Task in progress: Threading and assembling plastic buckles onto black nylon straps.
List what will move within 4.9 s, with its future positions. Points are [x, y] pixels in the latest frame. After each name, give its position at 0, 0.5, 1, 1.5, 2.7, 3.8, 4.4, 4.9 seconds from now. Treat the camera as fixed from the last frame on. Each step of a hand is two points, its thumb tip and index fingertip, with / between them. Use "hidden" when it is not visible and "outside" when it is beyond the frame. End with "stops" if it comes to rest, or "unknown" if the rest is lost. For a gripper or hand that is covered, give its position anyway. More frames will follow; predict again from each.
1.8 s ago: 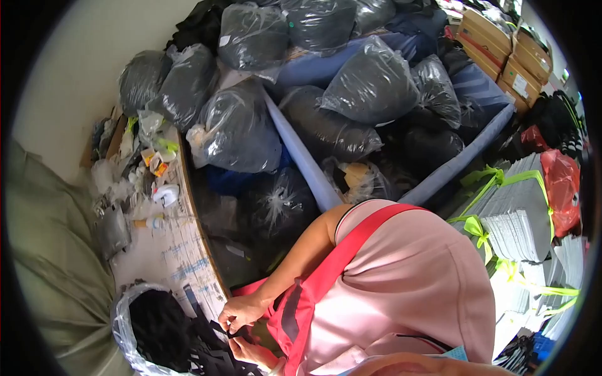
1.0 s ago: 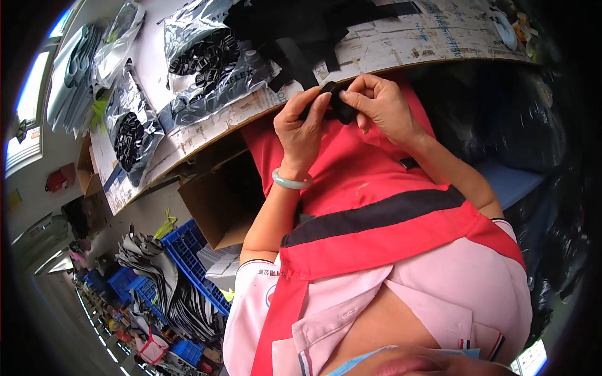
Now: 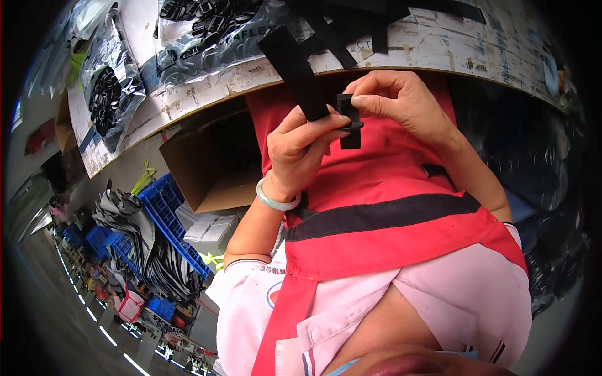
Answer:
black nylon strap: [294, 73] [302, 81] [230, 145] [332, 98] [336, 122] [327, 116] [325, 127] [310, 129]
black plastic buckle: [352, 125] [344, 142] hidden hidden hidden hidden hidden hidden
black plastic buckle: hidden hidden hidden [300, 126] [309, 96] [315, 96] [324, 121] [313, 151]
left hand: [339, 132]/[343, 118] [333, 145]/[333, 132] [264, 168]/[266, 155] [307, 131]/[299, 100] [312, 112]/[310, 98] [312, 110]/[308, 100] [318, 129]/[319, 121] [304, 155]/[306, 147]
right hand: [360, 99]/[356, 99] [345, 97]/[352, 90] [286, 125]/[286, 121] [327, 92]/[326, 93] [320, 92]/[319, 99] [324, 103]/[333, 112] [328, 103]/[328, 101] [315, 108]/[318, 102]

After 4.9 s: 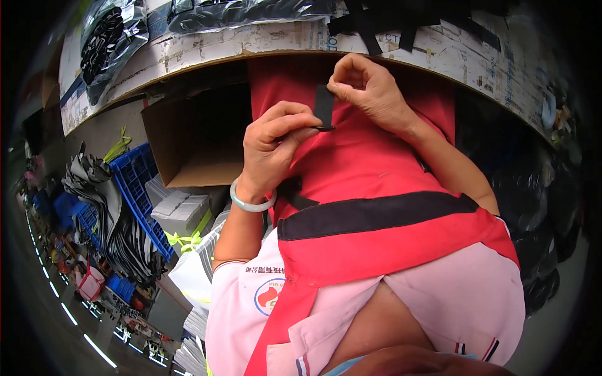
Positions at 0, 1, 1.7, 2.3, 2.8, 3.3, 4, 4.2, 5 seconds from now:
black nylon strap: [366, 31] [337, 113] [346, 111] [332, 114] [331, 100] [326, 106] [252, 132] hidden hidden
black plastic buckle: hidden [312, 77] [318, 72] [319, 74] [321, 76] [331, 101] [241, 144] hidden hidden
left hand: [312, 131]/[318, 122] [310, 88]/[324, 86] [314, 87]/[320, 69] [308, 78]/[317, 78] [314, 85]/[312, 74] [321, 107]/[325, 98] [238, 148]/[235, 129] [213, 78]/[204, 59] outside
right hand: [333, 86]/[336, 82] [329, 91]/[326, 101] [336, 67]/[327, 75] [328, 87]/[325, 77] [336, 87]/[341, 91] [335, 89]/[334, 90] [314, 110]/[312, 106] [316, 111]/[313, 111] [322, 113]/[319, 111]

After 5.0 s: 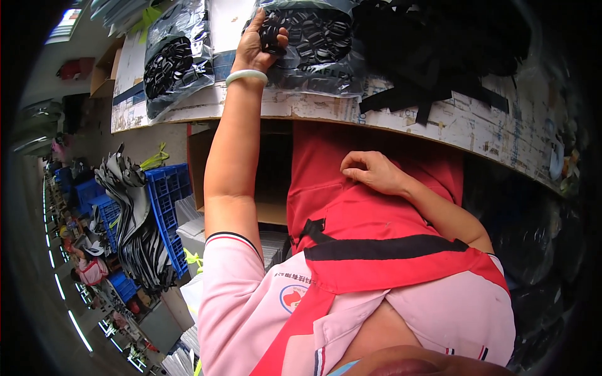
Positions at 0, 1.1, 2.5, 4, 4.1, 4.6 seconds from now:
black nylon strap: hidden hidden [398, 161] [365, 164] [365, 161] [351, 172]
handful of black plastic buckles: [271, 36] [332, 155] [344, 150] [338, 170] [338, 175] [327, 191]
black plastic buckle: hidden [348, 125] [367, 131] [370, 165] [373, 174] [359, 193]
left hand: [260, 10]/[273, 17] [334, 121]/[354, 137] [365, 141]/[362, 133] [364, 175]/[369, 163] [364, 183]/[371, 172] [353, 201]/[357, 190]
right hand: [348, 173]/[345, 171] [357, 122]/[349, 121] [379, 124]/[375, 137] [372, 148]/[368, 154] [372, 143]/[370, 147] [354, 151]/[355, 154]

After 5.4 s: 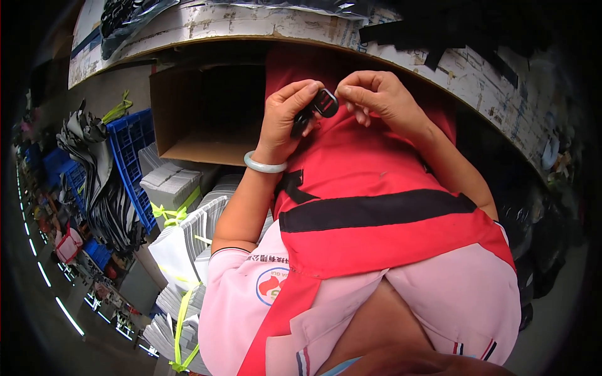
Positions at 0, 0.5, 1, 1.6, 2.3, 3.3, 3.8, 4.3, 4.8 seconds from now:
black nylon strap: hidden hidden hidden hidden hidden [399, 123] [375, 73] [347, 74] [329, 84]
handful of black plastic buckles: [302, 121] [314, 129] [335, 129] [329, 121] [322, 112] [335, 90] [319, 88] [302, 85] [285, 84]
black plastic buckle: [325, 102] [364, 83] [351, 94] [363, 100] [346, 82] [368, 74] [362, 60] [332, 57] [314, 62]
left hand: [310, 86]/[321, 85] [333, 94]/[347, 105] [357, 101]/[357, 119] [253, 77]/[252, 76] [336, 81]/[350, 91] [363, 87]/[364, 81] [353, 77]/[354, 73] [326, 59]/[328, 61] [310, 69]/[311, 64]
right hand: [344, 89]/[339, 97] [361, 82]/[345, 69] [364, 100]/[349, 90] [369, 101]/[362, 96] [414, 78]/[415, 58] [380, 83]/[376, 91] [370, 50]/[363, 57] [346, 54]/[337, 51] [330, 74]/[337, 80]

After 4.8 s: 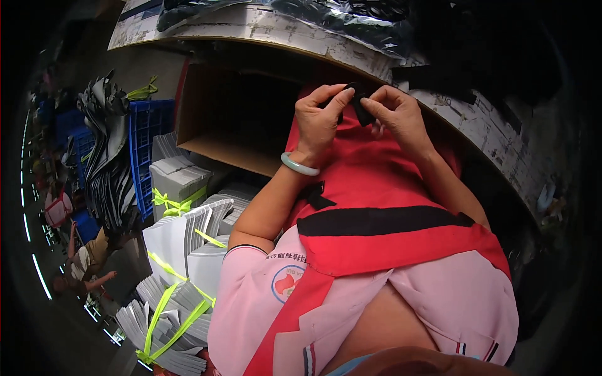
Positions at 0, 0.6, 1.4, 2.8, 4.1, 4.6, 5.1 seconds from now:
black nylon strap: [362, 110] [360, 127] hidden hidden hidden hidden hidden
black nylon strap: hidden hidden hidden [432, 86] [392, 141] [384, 121] [379, 134]
handful of black plastic buckles: [325, 102] [334, 123] [254, 137] [352, 132] [350, 126] [350, 118] [347, 126]
black plastic buckle: [354, 89] [364, 126] hidden hidden hidden hidden hidden
black plastic buckle: hidden hidden hidden [366, 113] [377, 114] [375, 103] [383, 127]
left hand: [349, 94]/[350, 91] [362, 134]/[367, 125] [245, 104]/[259, 99] [356, 108]/[363, 115] [368, 119]/[372, 110] [372, 108]/[371, 101] [373, 130]/[381, 120]
right hand: [365, 102]/[370, 108] [372, 116]/[366, 120] [355, 116]/[349, 109] [431, 94]/[437, 82] [391, 112]/[381, 112] [394, 117]/[394, 118] [391, 120]/[385, 126]

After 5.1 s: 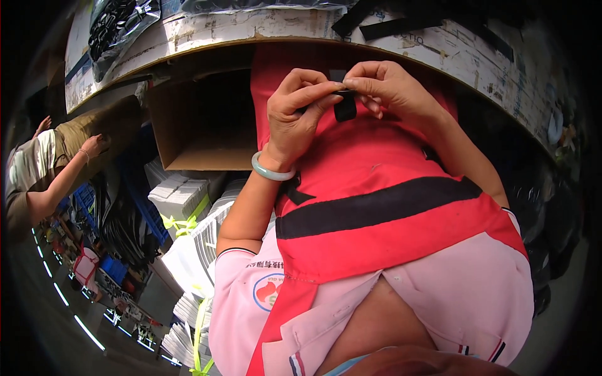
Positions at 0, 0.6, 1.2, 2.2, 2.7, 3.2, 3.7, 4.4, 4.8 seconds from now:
black nylon strap: [400, 26] [400, 26] [400, 26] [415, 18] [423, 13] [357, 97] [352, 95] [328, 78] [334, 92]
handful of black plastic buckles: [303, 103] [300, 125] [277, 106] [323, 94] [315, 94] [295, 86] [297, 91] [311, 97] [291, 94]
black plastic buckle: [345, 91] [343, 120] hidden hidden hidden hidden hidden hidden hidden
black plastic buckle: hidden hidden hidden [327, 81] [322, 71] [315, 60] [320, 69] stops
left hand: [336, 98]/[339, 84] [332, 128]/[338, 114] [298, 86]/[299, 82] [333, 85]/[335, 86] [319, 75]/[328, 82] [315, 72]/[316, 67] [320, 83]/[322, 75] [313, 71]/[321, 67] [314, 78]/[313, 67]
right hand: [352, 80]/[349, 89] [348, 75]/[349, 76] [302, 113]/[306, 109] [399, 56]/[394, 34] [421, 13]/[414, 1] [333, 67]/[334, 78] [332, 61]/[322, 63] [340, 75]/[331, 65] [334, 84]/[340, 88]

